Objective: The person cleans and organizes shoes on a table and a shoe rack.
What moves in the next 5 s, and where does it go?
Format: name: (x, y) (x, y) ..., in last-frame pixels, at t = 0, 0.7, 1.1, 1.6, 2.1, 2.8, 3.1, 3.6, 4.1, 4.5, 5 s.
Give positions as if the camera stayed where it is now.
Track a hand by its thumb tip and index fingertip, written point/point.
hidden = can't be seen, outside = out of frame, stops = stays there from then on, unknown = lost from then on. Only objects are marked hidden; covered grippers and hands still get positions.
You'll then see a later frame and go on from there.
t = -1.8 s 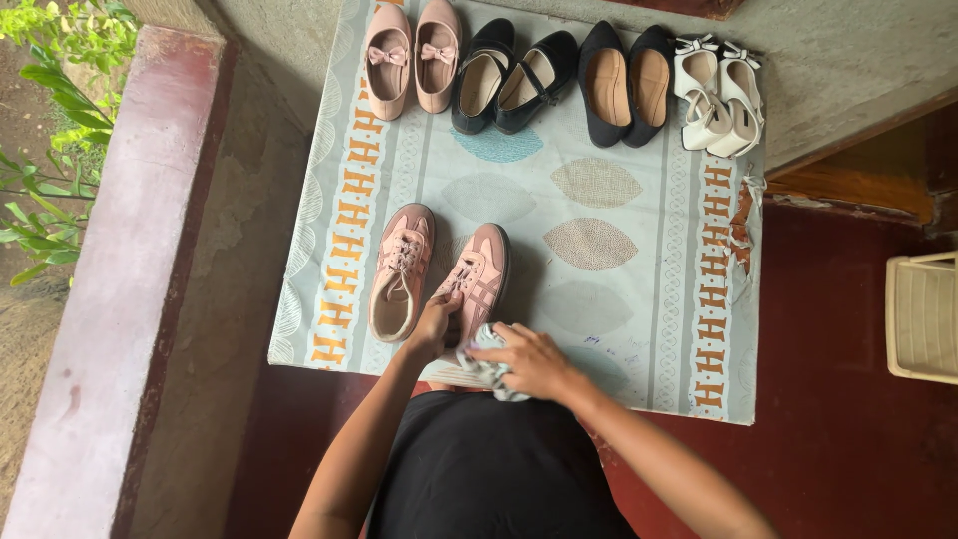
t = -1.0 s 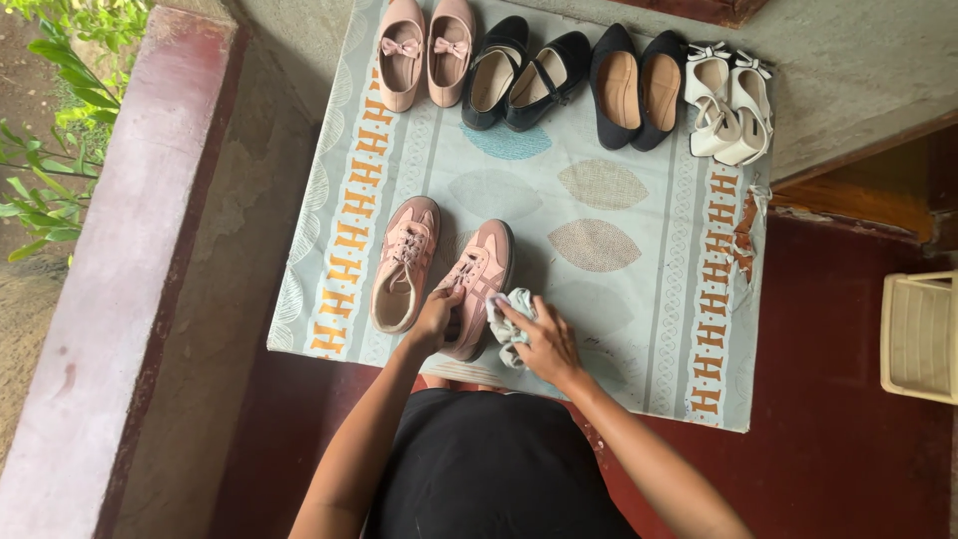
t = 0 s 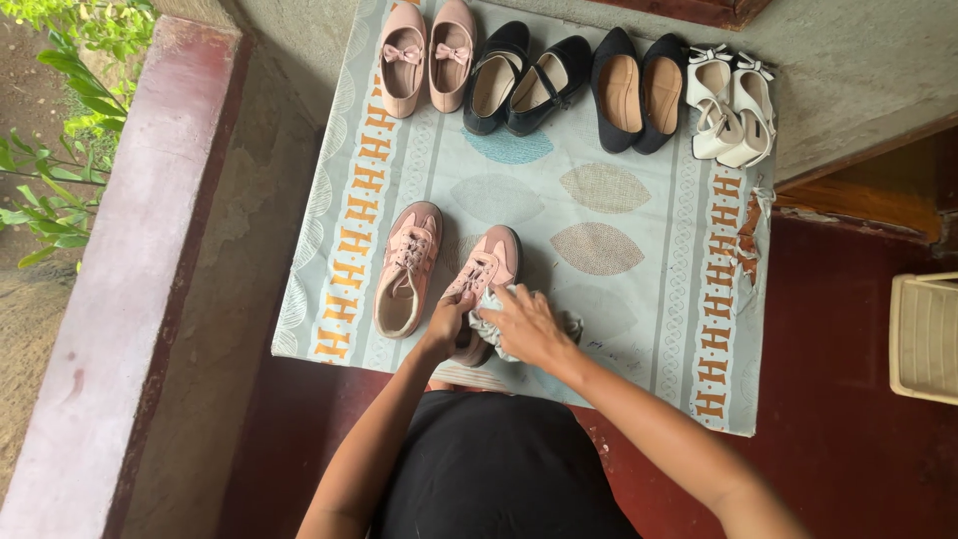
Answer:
pink lace-up sneaker: (481, 283) (457, 307) (337, 300) (291, 311) (303, 305) (314, 305) (311, 313) (310, 313) (298, 313) (304, 311) (357, 283)
crumpled pale cleaning cloth: (497, 317) (468, 260) (353, 323) (318, 343) (326, 342) (351, 335) (350, 345) (322, 325) (320, 319) (343, 324) (401, 303)
left hand: (470, 292)/(482, 292) (440, 305)/(447, 310) (334, 318)/(345, 310) (283, 331)/(301, 320) (291, 323)/(313, 317) (297, 328)/(316, 312) (294, 336)/(305, 316) (289, 337)/(308, 316) (275, 335)/(294, 319) (302, 323)/(314, 320) (350, 293)/(363, 294)
right hand: (509, 327)/(480, 311) (484, 273)/(449, 250) (380, 338)/(316, 327) (349, 359)/(283, 350) (359, 359)/(296, 349) (380, 346)/(324, 325) (380, 362)/(324, 352) (352, 337)/(284, 329) (349, 332)/(286, 324) (373, 335)/(315, 334) (427, 326)/(373, 303)

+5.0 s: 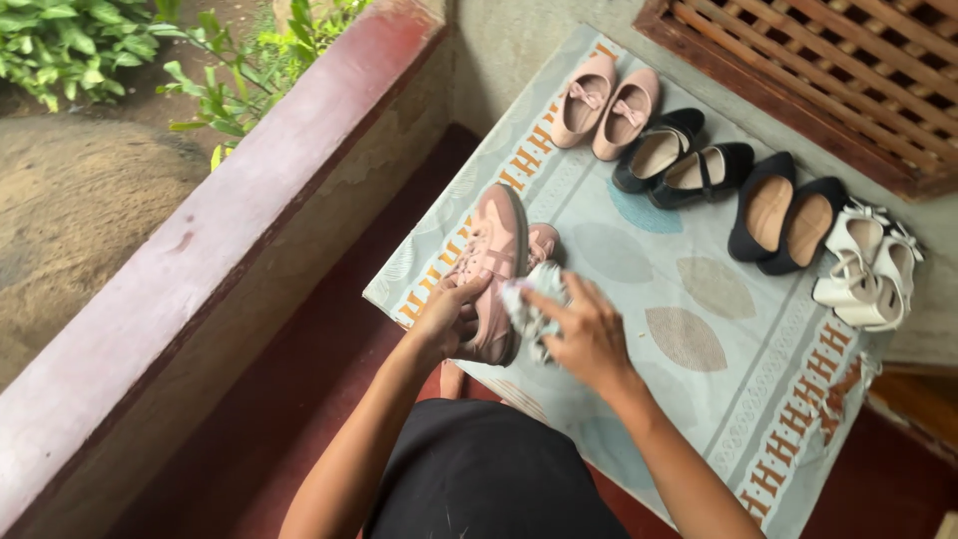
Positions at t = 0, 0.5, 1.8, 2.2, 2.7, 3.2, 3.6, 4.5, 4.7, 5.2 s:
pink lace-up sneaker: (491, 269) (486, 276) (424, 275) (388, 293) (387, 290) (393, 297) (403, 300) (508, 283) (554, 287) (642, 278)
crumpled pale cleaning cloth: (536, 304) (528, 295) (455, 287) (422, 329) (416, 312) (422, 347) (442, 307) (550, 340) (588, 352) (660, 366)
left hand: (483, 275)/(489, 281) (481, 284)/(487, 282) (418, 290)/(422, 290) (377, 311)/(389, 310) (381, 312)/(394, 316) (385, 315)/(395, 314) (394, 306)/(402, 307) (505, 288)/(508, 290) (550, 291)/(554, 295) (645, 282)/(646, 284)
right hand: (546, 334)/(516, 293) (536, 315)/(509, 275) (474, 311)/(432, 285) (450, 345)/(399, 333) (437, 326)/(392, 309) (445, 364)/(398, 341) (458, 326)/(425, 287) (559, 369)/(534, 323) (590, 373)/(583, 324) (650, 393)/(646, 350)

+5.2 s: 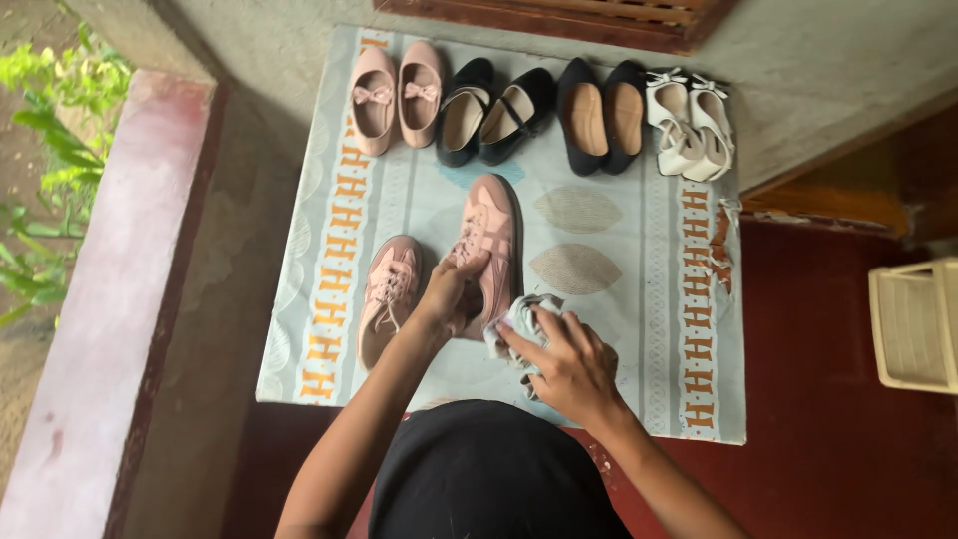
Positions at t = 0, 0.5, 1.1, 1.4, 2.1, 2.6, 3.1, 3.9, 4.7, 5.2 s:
pink lace-up sneaker: (482, 252) (476, 246) (482, 252) (484, 249) (534, 277) (537, 287) (528, 295) (521, 317) stops
crumpled pale cleaning cloth: (525, 328) (528, 302) (546, 292) (539, 296) (600, 251) (613, 268) (600, 290) (572, 312) (554, 335) (581, 338)
left hand: (484, 255)/(490, 254) (475, 243)/(483, 242) (478, 251)/(489, 259) (480, 248)/(491, 253) (531, 281)/(530, 284) (533, 303)/(525, 299) (528, 317)/(515, 316) (520, 333)/(513, 329) (530, 336)/(513, 330) (521, 335)/(507, 332)
right hand: (533, 355)/(504, 323) (532, 336)/(509, 290) (544, 323)/(535, 283) (541, 327)/(531, 283) (595, 266)/(598, 228) (606, 283)/(616, 250) (587, 308)/(593, 273) (564, 328)/(564, 298) (554, 351)/(544, 327) (575, 337)/(574, 311)

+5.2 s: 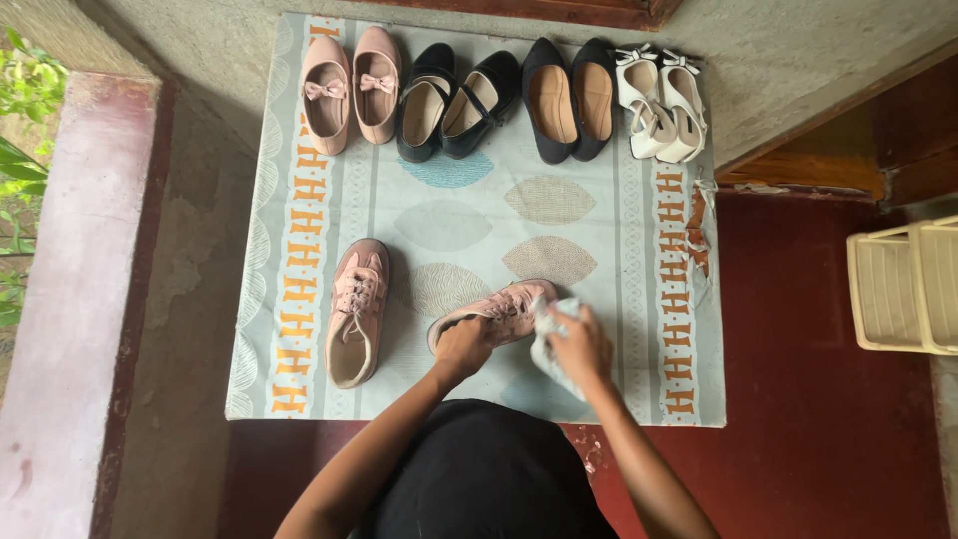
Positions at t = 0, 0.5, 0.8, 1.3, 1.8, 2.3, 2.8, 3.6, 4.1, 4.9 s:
pink lace-up sneaker: (494, 314) (484, 320) (488, 318) (485, 320) (486, 319) (486, 319) (479, 305) (478, 315) (478, 314) (471, 308)
crumpled pale cleaning cloth: (555, 337) (547, 346) (559, 328) (556, 326) (550, 327) (543, 337) (554, 322) (550, 295) (545, 298) (502, 305)
left hand: (495, 336)/(480, 333) (490, 311)/(490, 323) (489, 309)/(500, 312) (487, 307)/(500, 311) (485, 307)/(498, 312) (486, 304)/(498, 307) (483, 313)/(494, 313) (480, 325)/(493, 318) (480, 324)/(494, 321) (480, 312)/(493, 311)
right hand: (549, 336)/(547, 309) (549, 329)/(557, 305) (560, 314)/(564, 297) (551, 335)/(554, 304) (551, 341)/(540, 310) (544, 357)/(529, 327) (552, 322)/(559, 295) (544, 316)/(540, 280) (548, 317)/(532, 286) (495, 319)/(498, 285)

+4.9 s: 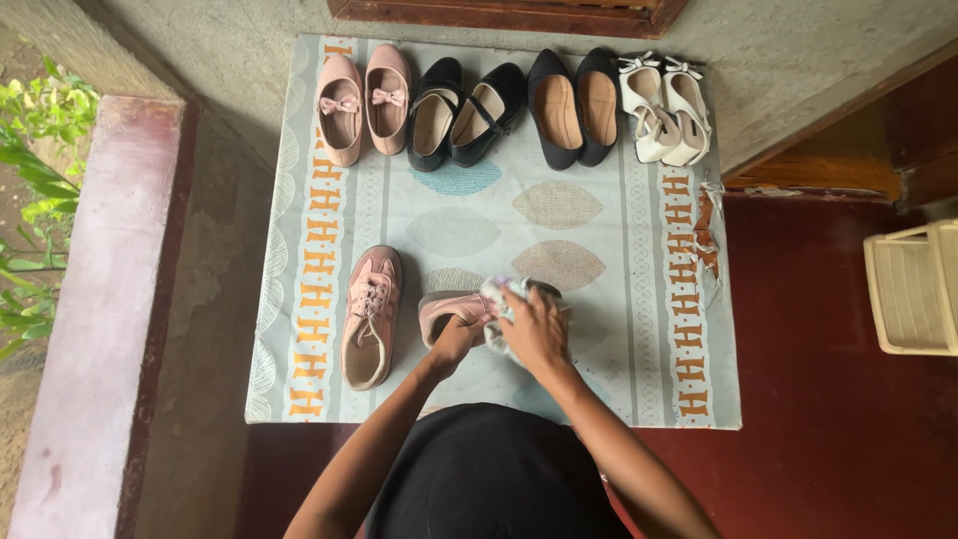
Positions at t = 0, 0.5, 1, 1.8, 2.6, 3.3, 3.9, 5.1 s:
crumpled pale cleaning cloth: (509, 307) (496, 315) (505, 308) (537, 290) (491, 307) (515, 299) (556, 311) (537, 307)
left hand: (488, 315)/(501, 314) (489, 323)/(499, 319) (488, 319)/(498, 314) (487, 320)/(498, 321) (493, 328)/(502, 318) (489, 326)/(500, 329) (485, 306)/(497, 310) (472, 287)/(489, 283)
right hand: (503, 320)/(505, 287) (495, 337)/(491, 306) (503, 322)/(501, 292) (528, 295)/(530, 268) (492, 317)/(471, 297) (509, 280)/(503, 281) (548, 315)/(550, 289) (534, 301)/(540, 274)

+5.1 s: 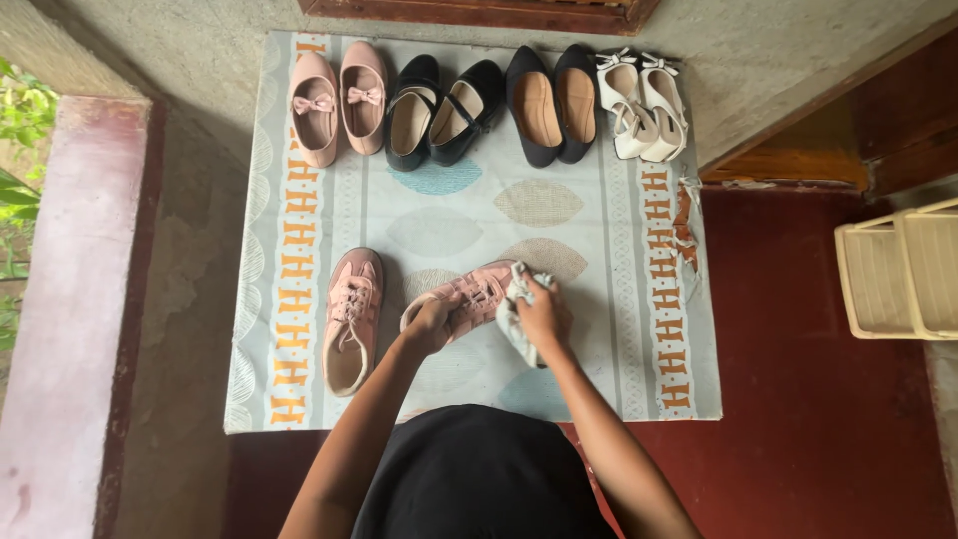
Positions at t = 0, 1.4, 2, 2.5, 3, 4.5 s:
pink lace-up sneaker: (470, 299) (451, 306) (474, 310) (447, 308) (444, 305) (456, 289)
crumpled pale cleaning cloth: (522, 308) (470, 296) (539, 294) (485, 316) (478, 318) (495, 288)
left hand: (456, 290)/(474, 285) (428, 289)/(455, 291) (466, 309)/(475, 319) (463, 328)/(466, 336) (453, 326)/(451, 327) (452, 290)/(475, 288)
right hand: (519, 303)/(525, 275) (468, 297)/(454, 271) (534, 292)/(520, 266) (488, 327)/(464, 302) (479, 329)/(461, 305) (496, 288)/(496, 253)

